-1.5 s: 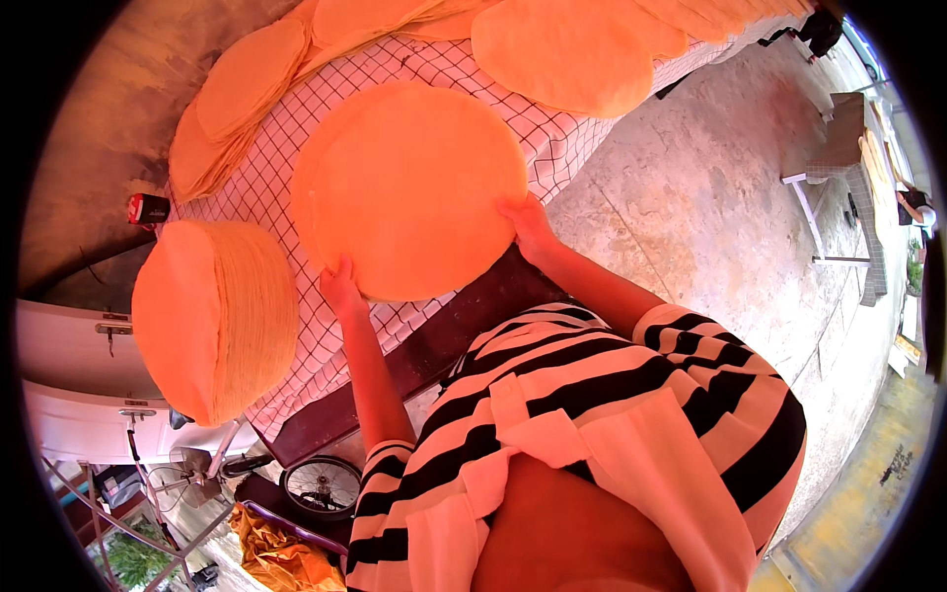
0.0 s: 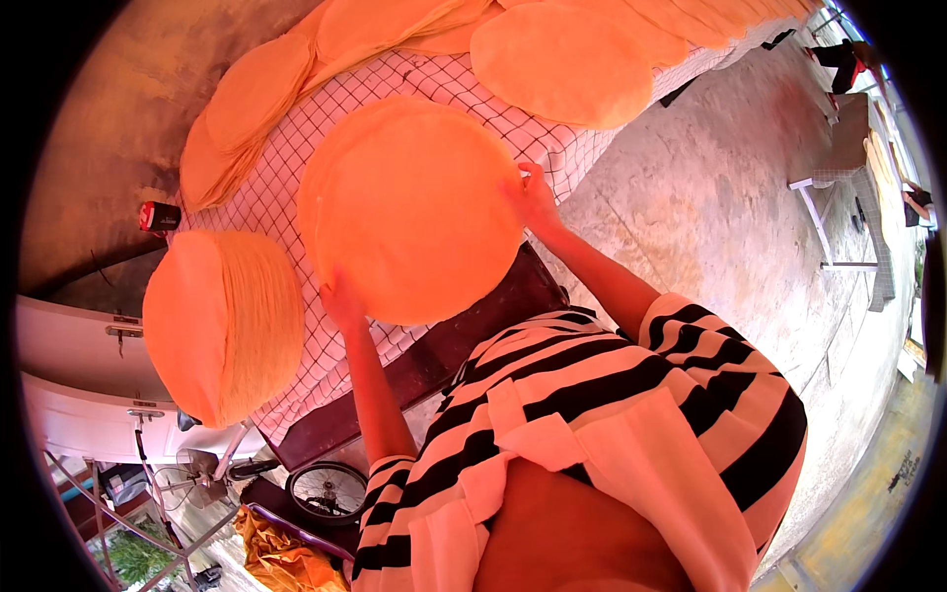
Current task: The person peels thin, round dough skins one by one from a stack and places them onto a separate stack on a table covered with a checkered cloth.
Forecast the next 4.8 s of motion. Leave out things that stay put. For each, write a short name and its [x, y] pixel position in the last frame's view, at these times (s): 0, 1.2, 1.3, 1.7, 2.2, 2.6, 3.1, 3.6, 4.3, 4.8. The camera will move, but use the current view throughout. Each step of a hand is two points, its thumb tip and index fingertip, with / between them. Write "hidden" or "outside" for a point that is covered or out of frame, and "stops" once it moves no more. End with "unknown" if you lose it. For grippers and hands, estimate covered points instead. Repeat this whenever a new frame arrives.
left hand: [339, 268]/[341, 279] [362, 305]/[352, 309] [364, 305]/[353, 308] [362, 305]/[358, 305] [364, 300]/[367, 297] [364, 291]/[368, 292] [374, 289]/[367, 286] [368, 286]/[367, 291] [345, 290]/[349, 294] [336, 297]/[343, 304]
right hand: [503, 182]/[519, 175] [501, 158]/[509, 164] [503, 157]/[511, 164] [508, 152]/[513, 145] [512, 151]/[515, 141] [513, 151]/[516, 142] [512, 152]/[515, 143] [512, 153]/[515, 144] [502, 163]/[504, 153] [487, 187]/[500, 184]

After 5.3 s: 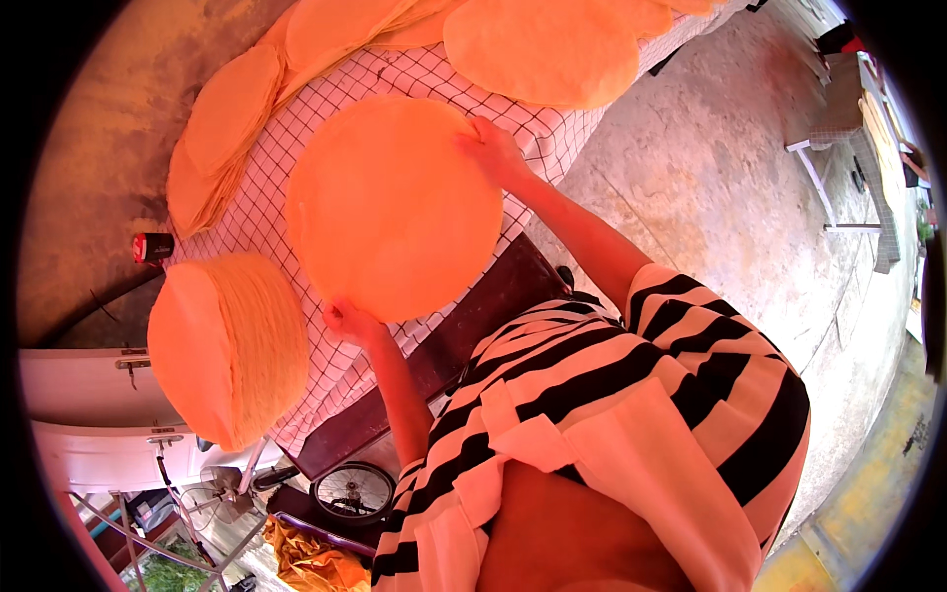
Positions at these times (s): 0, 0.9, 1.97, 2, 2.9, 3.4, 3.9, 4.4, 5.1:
thin round dough skin: [395, 207] [401, 211] [150, 376] [148, 394] [206, 355] [207, 372] [209, 357] [217, 342] [208, 341]
left hand: [335, 296]/[339, 298] [344, 287]/[351, 290] [137, 468]/[133, 453] [140, 475]/[137, 462] [231, 437]/[239, 435] [214, 432]/[202, 424] [165, 359]/[147, 355] [177, 328]/[163, 324] [213, 412]/[203, 410]
right hand: [458, 144]/[471, 140] [493, 194]/[504, 196] [68, 260]/[65, 251] [71, 265]/[68, 253] [191, 264]/[201, 250] [254, 423]/[224, 406] [269, 417]/[234, 408] [271, 432]/[237, 411] [206, 300]/[216, 263]

